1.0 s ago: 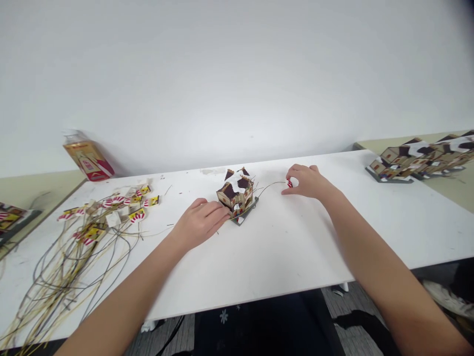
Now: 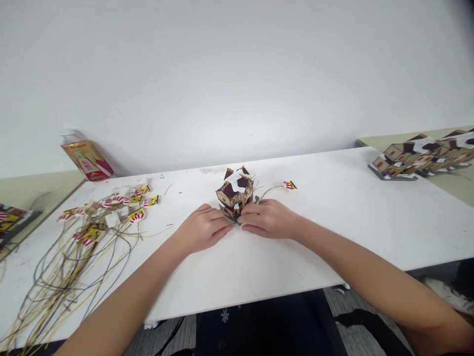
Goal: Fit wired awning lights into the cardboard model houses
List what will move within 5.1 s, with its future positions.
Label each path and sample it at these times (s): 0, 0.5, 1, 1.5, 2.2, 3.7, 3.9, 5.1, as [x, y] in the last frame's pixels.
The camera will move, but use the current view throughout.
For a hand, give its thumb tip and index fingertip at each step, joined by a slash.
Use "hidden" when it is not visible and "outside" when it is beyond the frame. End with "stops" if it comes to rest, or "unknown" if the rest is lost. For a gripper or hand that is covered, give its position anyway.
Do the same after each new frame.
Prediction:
cardboard model house: [236, 194] [236, 194] [237, 194] [229, 193] [229, 196] [227, 192] [227, 192] [216, 182]
wired red-and-white striped awning light: [290, 185] [289, 186] [293, 185] [291, 185] [289, 186] [289, 187] [288, 188] [267, 194]
left hand: [230, 226]/[225, 229] [232, 233]/[227, 210] [234, 215]/[208, 182] [223, 207]/[202, 182] [219, 204]/[205, 188] [218, 201]/[203, 188] [218, 201]/[203, 188] [203, 191]/[191, 183]
right hand: [244, 227]/[241, 222] [249, 218]/[242, 219] [272, 175]/[258, 172] [277, 174]/[269, 182] [259, 197]/[254, 197] [241, 214]/[246, 210] [242, 214]/[246, 213] [242, 231]/[246, 230]

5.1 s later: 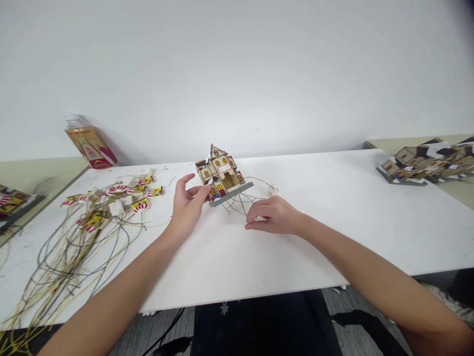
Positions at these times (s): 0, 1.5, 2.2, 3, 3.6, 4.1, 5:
cardboard model house: [221, 176] [217, 171] [223, 176] [225, 177] [220, 174] [224, 178] [229, 187]
wired red-and-white striped awning light: [275, 191] [247, 186] [250, 199] [254, 203] [259, 199] [263, 196] [258, 198]
left hand: [209, 184]/[196, 176] [202, 181]/[194, 174] [208, 186]/[197, 174] [208, 186]/[198, 174] [205, 184]/[193, 174] [211, 188]/[194, 175] [220, 200]/[200, 175]
right hand: [248, 226]/[251, 225] [253, 213]/[244, 204] [258, 198]/[261, 192] [249, 216]/[252, 200] [248, 210]/[261, 199] [249, 207]/[262, 193] [246, 205]/[255, 192]

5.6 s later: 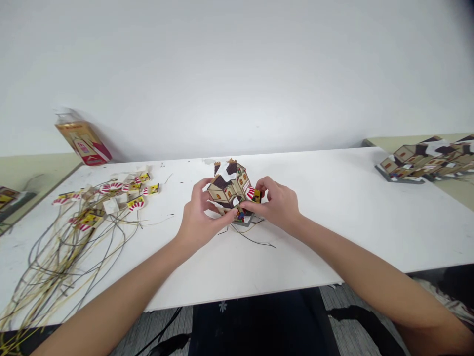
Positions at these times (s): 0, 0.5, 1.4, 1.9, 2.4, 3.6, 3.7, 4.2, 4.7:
left hand: [235, 211]/[213, 180] [232, 208]/[210, 179] [233, 205]/[210, 178] [235, 207]/[212, 179] [235, 209]/[215, 179] [233, 212]/[208, 173] [233, 211]/[208, 173] [234, 212]/[224, 192] [232, 212]/[226, 199]
right hand: [240, 204]/[259, 191] [250, 202]/[253, 190] [247, 200]/[252, 187] [249, 197]/[252, 189] [249, 197]/[253, 191] [246, 199]/[252, 200] stops

